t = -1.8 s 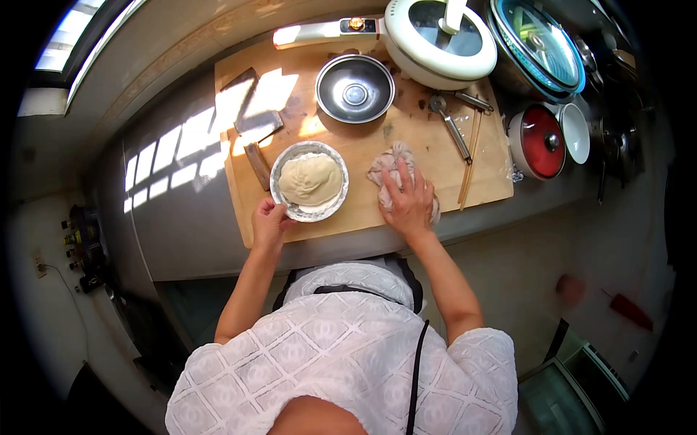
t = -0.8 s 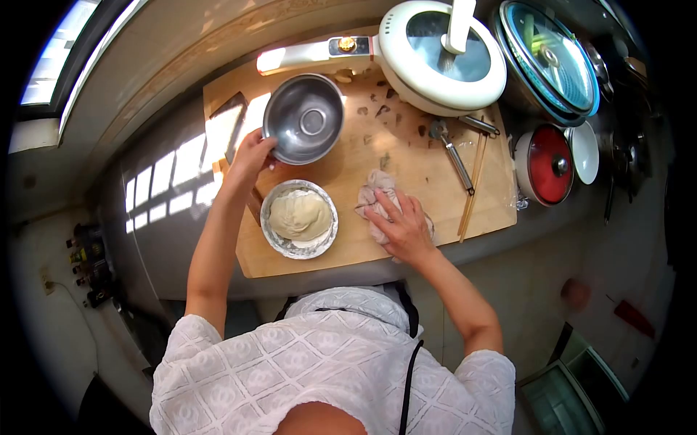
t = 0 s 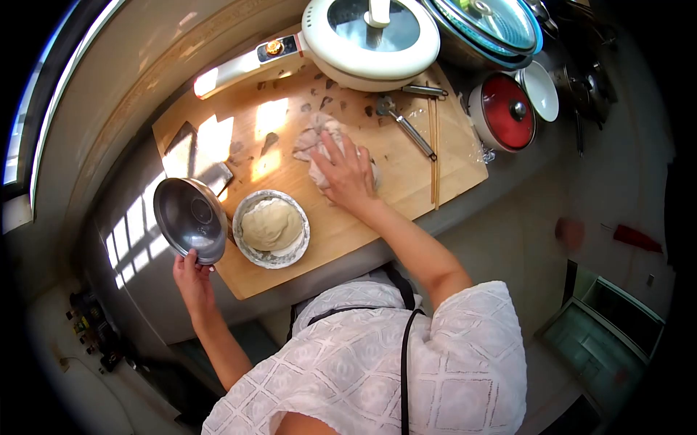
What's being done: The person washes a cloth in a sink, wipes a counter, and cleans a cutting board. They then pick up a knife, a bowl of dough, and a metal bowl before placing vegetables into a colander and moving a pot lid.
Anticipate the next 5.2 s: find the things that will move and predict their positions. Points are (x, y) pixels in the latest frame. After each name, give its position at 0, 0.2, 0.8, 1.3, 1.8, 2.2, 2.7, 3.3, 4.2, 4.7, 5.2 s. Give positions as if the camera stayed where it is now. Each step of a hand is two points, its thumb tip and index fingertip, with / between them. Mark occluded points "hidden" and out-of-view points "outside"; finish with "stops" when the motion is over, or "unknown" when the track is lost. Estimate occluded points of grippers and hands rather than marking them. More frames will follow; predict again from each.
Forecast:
small stainless steel bowl: (191, 221) (200, 216) (251, 231) (291, 253) (394, 190) (522, 96) (528, 109) (566, 141) (410, 290) (395, 275) (419, 254)
beige cleaning cloth: (330, 152) (342, 127) (358, 162) stops
steel-handled kitchen utensils: (407, 122) (407, 122) (407, 122) (410, 124) (579, 117) (623, 128) (585, 91) hidden hidden hidden hidden
clear plastic wrap: (472, 150) (472, 150) (472, 150) (472, 150) (472, 150) (472, 150) (472, 150) (472, 150) (472, 150) (450, 118) (496, 150)
left hand: (190, 246)/(192, 242) (196, 244)/(198, 239) (237, 260)/(241, 254) (281, 279)/(281, 271) (374, 221)/(369, 213) (511, 130)/(501, 124) (510, 143)/(498, 133) (547, 168)/(540, 161) (419, 301)/(416, 297) (404, 292)/(401, 287) (423, 277)/(419, 272)
right hand: (319, 172)/(312, 145) (327, 142)/(329, 111) (401, 126)/(414, 94) (411, 118)/(410, 113) (574, 133)/(577, 130) (623, 119)/(623, 120) (584, 85)/(585, 87) (598, 73)/(597, 71) (453, 162)/(456, 147) (461, 110)/(455, 105) (495, 150)/(492, 147)

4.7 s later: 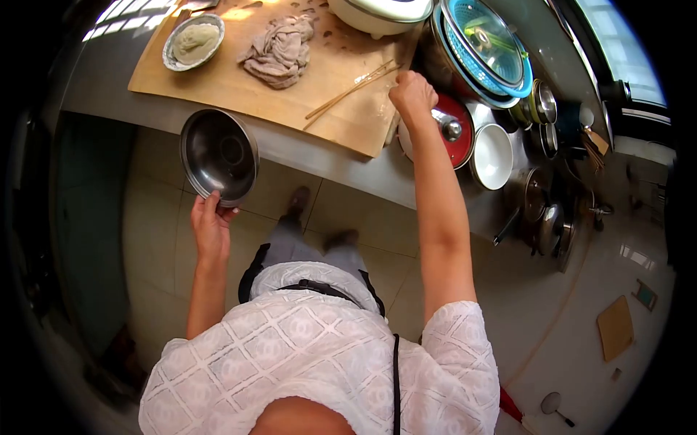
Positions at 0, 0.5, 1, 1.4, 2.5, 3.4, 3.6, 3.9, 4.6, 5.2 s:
small stainless steel bowl: (219, 158) (254, 148) (231, 148) (256, 139) (348, 130) (549, 233) (560, 216) (566, 210) (556, 240) (558, 257)
pair of wooden chopsticks: (351, 91) (351, 91) (377, 114) (386, 135) (390, 223) (522, 291) (538, 267) (543, 223) (532, 206) (532, 206)
clear plastic wrap: (390, 87) (413, 132) (355, 111) (387, 123) (440, 272) (522, 299) (535, 276) (537, 242) (523, 291) (508, 327)
cream-handled peeler: hidden (402, 120) (402, 120) (405, 113) (395, 215) (519, 291) (536, 268) (540, 225) hidden hidden
left hand: (214, 190)/(217, 184) (240, 183)/(242, 177) (230, 179)/(231, 170) (253, 170)/(254, 160) (339, 161)/(339, 155) (543, 241)/(540, 238) (553, 227)/(552, 224) (561, 224)/(560, 219) (552, 256)/(549, 252) (551, 267)/(549, 266)
right hand: (404, 82)/(403, 80) (410, 127)/(409, 124) (370, 125)/(374, 112) (394, 137)/(406, 126) (405, 254)/(413, 249) (514, 297)/(511, 298) (532, 274)/(528, 276) (539, 232)/(537, 234) (544, 202)/(540, 199) (509, 319)/(502, 316)

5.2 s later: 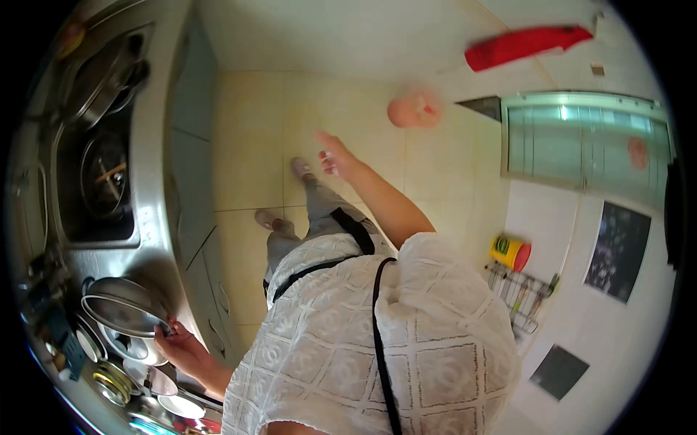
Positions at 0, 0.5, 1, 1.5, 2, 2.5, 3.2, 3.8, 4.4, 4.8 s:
small stainless steel bowl: (126, 307) (291, 171) (377, 162) (360, 299) (395, 261) (413, 284) (225, 283) hidden hidden hidden
clear plastic wrap: (329, 163) (442, 118) (435, 112) (427, 107) hidden hidden hidden hidden hidden hidden
left hand: (154, 327)/(155, 316) (312, 203)/(313, 197) (399, 184)/(394, 181) (384, 303)/(384, 296) (413, 282)/(412, 277) (428, 297)/(419, 297) (367, 387)/(357, 387) (280, 407)/(281, 407) (265, 402)/(262, 399) (276, 406)/(276, 402)
right hand: (316, 131)/(314, 139) (433, 122)/(433, 123) (433, 119)/(432, 124) (420, 150)/(417, 146) (447, 163)/(444, 159) (426, 211)/(409, 213) (251, 271)/(251, 277) (108, 157)/(113, 158) (111, 150)/(116, 152) (85, 372)/(76, 353)

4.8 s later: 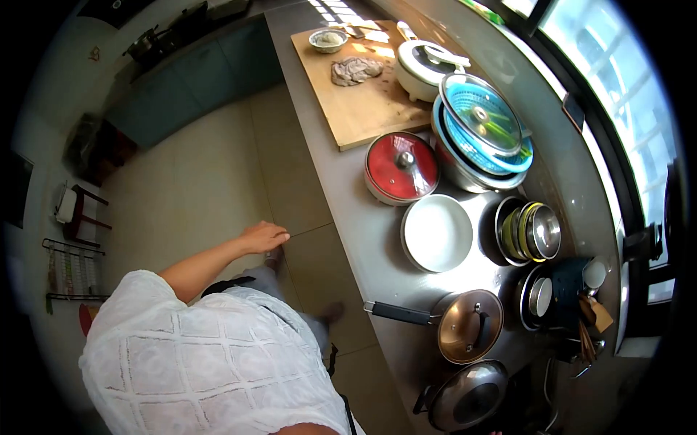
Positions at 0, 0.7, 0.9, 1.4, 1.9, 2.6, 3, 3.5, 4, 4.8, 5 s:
beige cleaning cloth: (356, 71) (356, 71) (362, 67) (367, 60) (293, 50) (342, 61) (403, 60) (390, 97) (395, 105) (366, 86) (366, 86)
left hand: (278, 233)/(278, 223) (197, 160)/(198, 155) (200, 147)/(199, 142) (250, 85)/(255, 82) (262, 55)/(268, 52) (273, 56)/(279, 55) (274, 60)/(279, 60) (281, 55)/(288, 56) (294, 53)/(301, 55) (419, 146)/(422, 152) (413, 148)/(416, 151)
right hand: outside/(517, 425) (331, 71)/(353, 59) (340, 64)/(360, 55) (356, 64)/(362, 55) (285, 58)/(289, 51) (344, 62)/(358, 55) (406, 55)/(408, 55) (389, 104)/(402, 102) (397, 115)/(412, 114) (349, 131)/(353, 135) (379, 206)/(385, 215)

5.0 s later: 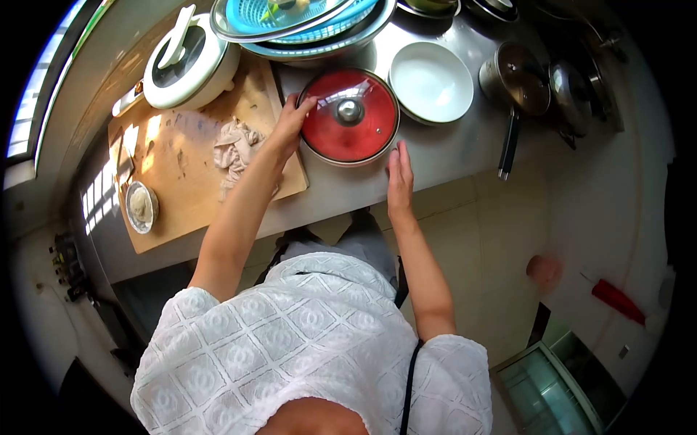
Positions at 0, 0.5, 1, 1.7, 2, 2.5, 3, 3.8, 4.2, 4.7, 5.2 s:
beige cleaning cloth: (237, 156) (237, 156) (232, 162) (328, 103) (358, 108) (361, 119) stops
red and white pot with glass lid: (348, 116) (322, 151) (165, 206) (199, 179) (212, 172) (207, 177) (215, 166) (189, 190) (143, 220) (149, 167) (158, 149)
large glass lid with steel rim: (283, 9) (283, 9) (283, 9) (283, 9) (283, 9) outside outside (316, 82) (237, 177) (221, 170) (221, 170)
blue plastic colander: (300, 17) (300, 17) (300, 17) (300, 17) (300, 17) (300, 17) (300, 17) (300, 17) (300, 17) (300, 17) outside
left hand: (315, 95)/(311, 91) (271, 167)/(266, 141) (145, 242)/(151, 220) (166, 209)/(179, 188) (177, 200)/(190, 181) (177, 203)/(189, 183) (190, 183)/(197, 167) (168, 215)/(177, 201) (130, 250)/(135, 233) (133, 190)/(143, 176) (141, 171)/(153, 160)
right hand: (396, 151)/(397, 142) (366, 156)/(376, 131) (225, 204)/(212, 170) (308, 105)/(304, 89) (343, 88)/(351, 83) outside outside (431, 68)/(431, 57) (285, 151)/(286, 140) (319, 58)/(323, 68) outside

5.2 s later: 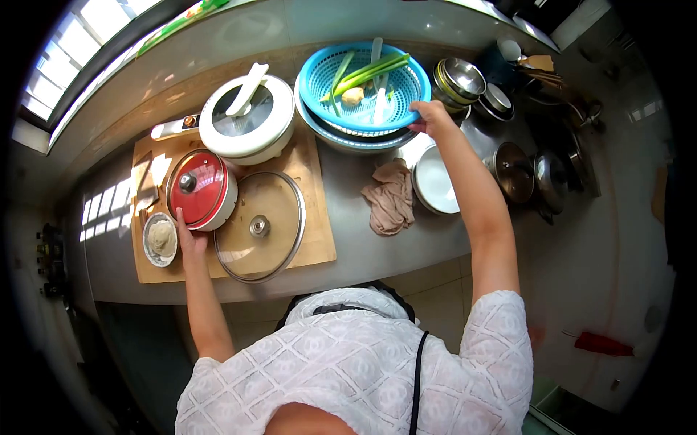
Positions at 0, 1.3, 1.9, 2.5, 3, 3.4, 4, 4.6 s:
blue plastic colander: (365, 88) (365, 123) (422, 102) (376, 119) (375, 125) (376, 127) (320, 133) (277, 154)
bunch of green onions and ginger: (363, 82) (359, 95) (300, 68) (275, 125) (274, 140) (275, 146) (217, 181) (191, 216)
left hand: (176, 205)/(185, 198) (368, 115)/(348, 64) (321, 58)/(323, 58) (307, 137)/(300, 116) (311, 153)/(304, 133) (312, 156)/(308, 136) (226, 185)/(224, 158) (200, 204)/(199, 175)
right hand: (407, 102)/(408, 105) (410, 164)/(411, 154) (477, 149)/(476, 135) (433, 103)/(456, 86) (366, 104)/(363, 93) (326, 114)/(326, 109) (463, 98)/(456, 87) (380, 130)/(386, 126)

